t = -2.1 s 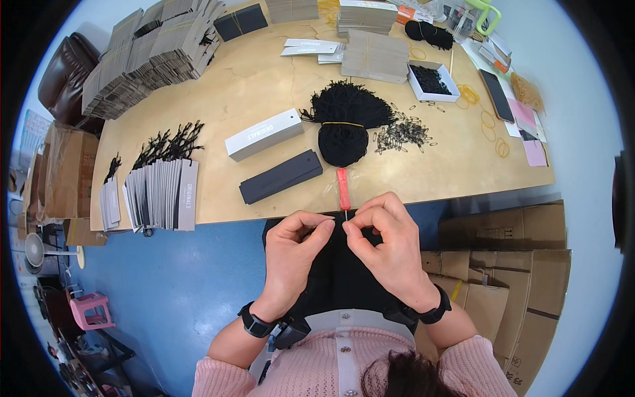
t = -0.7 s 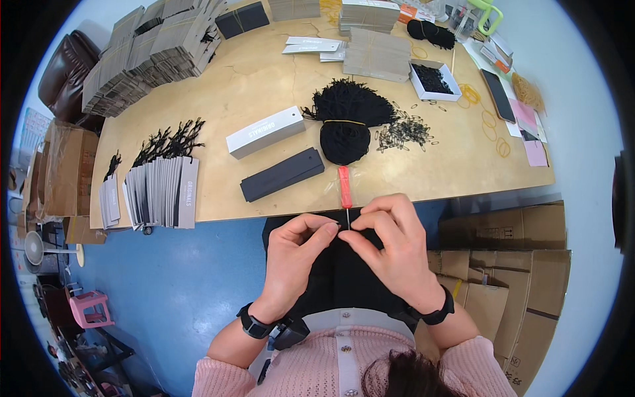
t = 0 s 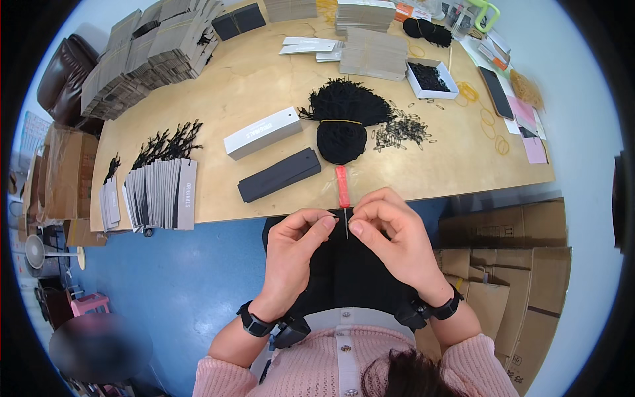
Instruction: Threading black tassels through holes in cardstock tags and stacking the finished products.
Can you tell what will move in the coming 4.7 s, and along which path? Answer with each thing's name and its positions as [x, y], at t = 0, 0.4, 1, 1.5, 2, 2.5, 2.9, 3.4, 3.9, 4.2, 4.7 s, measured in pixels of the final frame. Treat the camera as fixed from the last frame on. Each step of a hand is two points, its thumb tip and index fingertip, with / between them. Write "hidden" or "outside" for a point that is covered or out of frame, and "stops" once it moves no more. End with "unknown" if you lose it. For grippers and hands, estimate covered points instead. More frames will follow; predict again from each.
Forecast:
black tassel cord: [337, 219] [340, 218] [341, 222] [338, 224] [348, 232] [341, 237] [343, 231] [341, 230] [356, 232] [363, 223] [353, 235]
left hand: [331, 222]/[334, 215] [329, 222]/[334, 216] [330, 224]/[336, 218] [327, 231]/[334, 224] [343, 237]/[343, 227] [334, 236]/[344, 237] [333, 232]/[332, 229] [332, 232]/[338, 223] [334, 238]/[345, 230] [308, 234]/[311, 228] [337, 223]/[339, 215]
right hand: [353, 228]/[354, 224] [352, 219]/[343, 228] [352, 228]/[358, 218] [353, 229]/[358, 223] [360, 233]/[365, 226] [355, 247]/[353, 233] [354, 236]/[355, 224] [348, 234]/[355, 228] [365, 236]/[371, 230] [412, 219]/[420, 217] [360, 237]/[364, 232]

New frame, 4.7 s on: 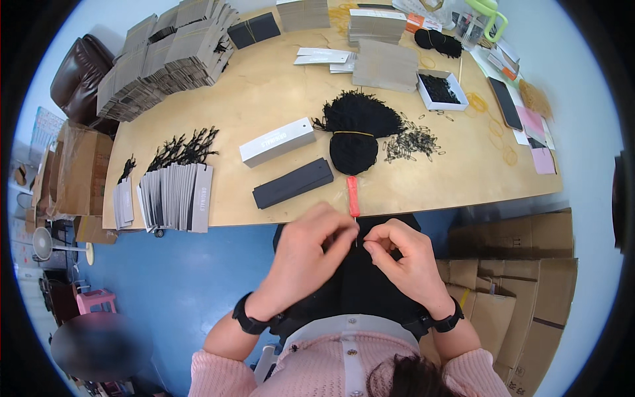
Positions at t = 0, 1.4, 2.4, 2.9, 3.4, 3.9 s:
black tassel cord: [361, 243] [385, 250] [359, 245] [347, 269] [341, 277] [342, 271]
white cardstock tag: [277, 138] [339, 245] [346, 241] [336, 269] [332, 278] [332, 273]
left hand: [346, 231]/[348, 224] [336, 257]/[341, 234] [338, 246]/[348, 231] [335, 274]/[345, 252] [333, 281]/[344, 256] [334, 277]/[343, 249]
right hand: [368, 245]/[371, 240] [391, 252]/[396, 248] [361, 249]/[369, 247] [364, 268]/[371, 263] [361, 258]/[355, 250] [360, 272]/[366, 275]

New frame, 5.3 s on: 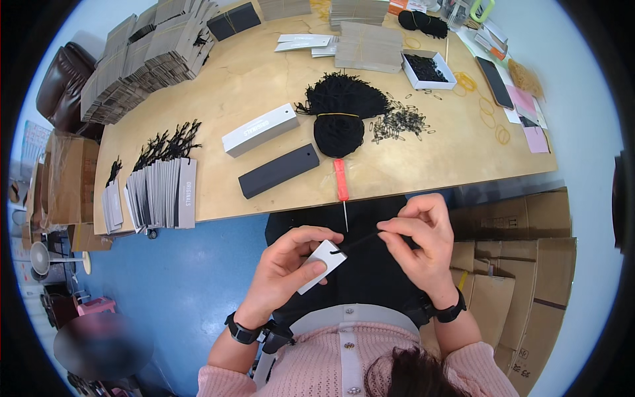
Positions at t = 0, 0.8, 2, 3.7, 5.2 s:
black tassel cord: [359, 241] [187, 124] hidden hidden hidden
white cardstock tag: [320, 265] [187, 166] [190, 190] stops
black tassel cord: hidden hidden [334, 196] [341, 248] [332, 225]
left hand: [329, 266]/[331, 232] [189, 167]/[184, 132] [322, 177]/[345, 177] [330, 230]/[346, 226] [328, 225]/[328, 223]
right hand: [379, 235]/[383, 225] [367, 253]/[365, 229] [342, 259]/[337, 249] [351, 277]/[358, 272] [435, 139]/[438, 137]

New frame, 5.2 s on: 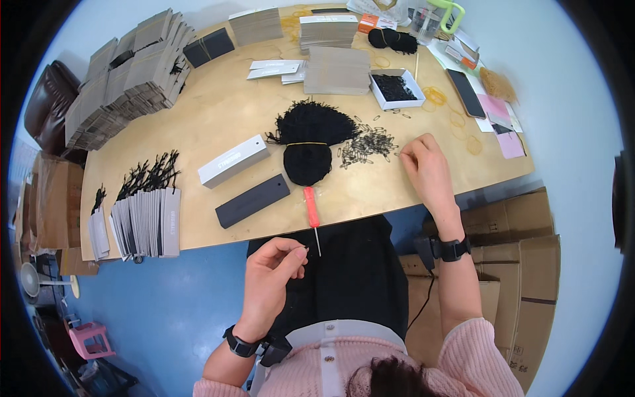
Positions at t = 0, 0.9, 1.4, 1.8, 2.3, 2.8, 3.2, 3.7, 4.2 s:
black tassel cord: [307, 249] [312, 241] [310, 243] [310, 243] [310, 246] [311, 250] [312, 254] [321, 251] [322, 256]
small black safety pin: [399, 153] [314, 242] [314, 246] [312, 246] [310, 247] hidden hidden hidden hidden
left hand: [302, 250]/[302, 248] [308, 245]/[308, 242] [305, 246]/[304, 242] [304, 249]/[304, 243] [305, 251]/[306, 241] [303, 251]/[305, 243] [298, 254]/[304, 249] [302, 256]/[305, 253] [312, 261]/[315, 252]
right hand: [405, 157]/[408, 155] [321, 246]/[329, 241] [321, 249]/[329, 246] [319, 252]/[326, 247] [313, 254]/[321, 245] [324, 250]/[324, 238] [328, 249]/[327, 241] [337, 245]/[341, 241] [330, 262]/[333, 257]

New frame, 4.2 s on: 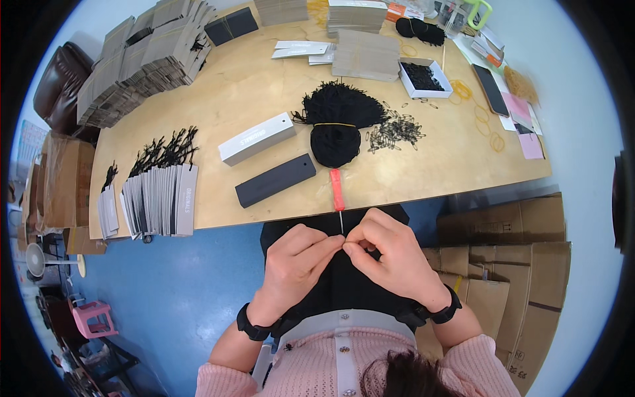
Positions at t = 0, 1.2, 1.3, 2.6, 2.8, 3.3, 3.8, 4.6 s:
black tassel cord: [344, 242] [336, 239] [336, 239] [347, 244] [350, 242] [363, 245] [371, 243] [374, 241]
white cardstock tag: [256, 135] [256, 135] [256, 135] [256, 135] [256, 135] [267, 128] [286, 169] [286, 167]
left hand: [333, 246]/[337, 237] [332, 242]/[332, 237] [332, 242]/[333, 237] [340, 246]/[341, 242] [342, 245]/[343, 240] [272, 138]/[265, 121] [291, 179]/[284, 160] [286, 176]/[282, 156]
right hand: [352, 249]/[356, 243] [349, 247]/[350, 237] [347, 248]/[349, 239] [355, 254]/[354, 230] [353, 249]/[355, 239] [370, 248]/[374, 241] [377, 246]/[380, 240] unknown

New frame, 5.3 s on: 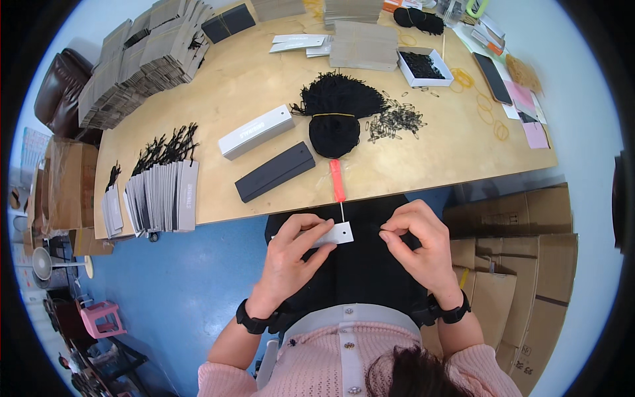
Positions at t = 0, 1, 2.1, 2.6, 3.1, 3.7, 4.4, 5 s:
black tassel cord: [378, 230] [351, 237] [343, 250] [327, 270] [321, 259] [359, 237] [226, 147] [206, 144]
white cardstock tag: [323, 235] [330, 236] [323, 261] [315, 266] [311, 261] [316, 265] [226, 198] [190, 187]
left hand: [330, 248]/[332, 224] [337, 239]/[337, 229] [328, 264]/[335, 253] [320, 270]/[328, 258] [316, 257]/[322, 244] [321, 262]/[324, 228] [223, 195]/[218, 153] [192, 192]/[181, 160]
right hand: [385, 232]/[389, 227] [360, 241]/[366, 239] [344, 266]/[357, 261] [346, 253]/[342, 245] [330, 268]/[334, 254] [382, 229]/[382, 225] [394, 213]/[377, 206] [353, 157]/[354, 147]

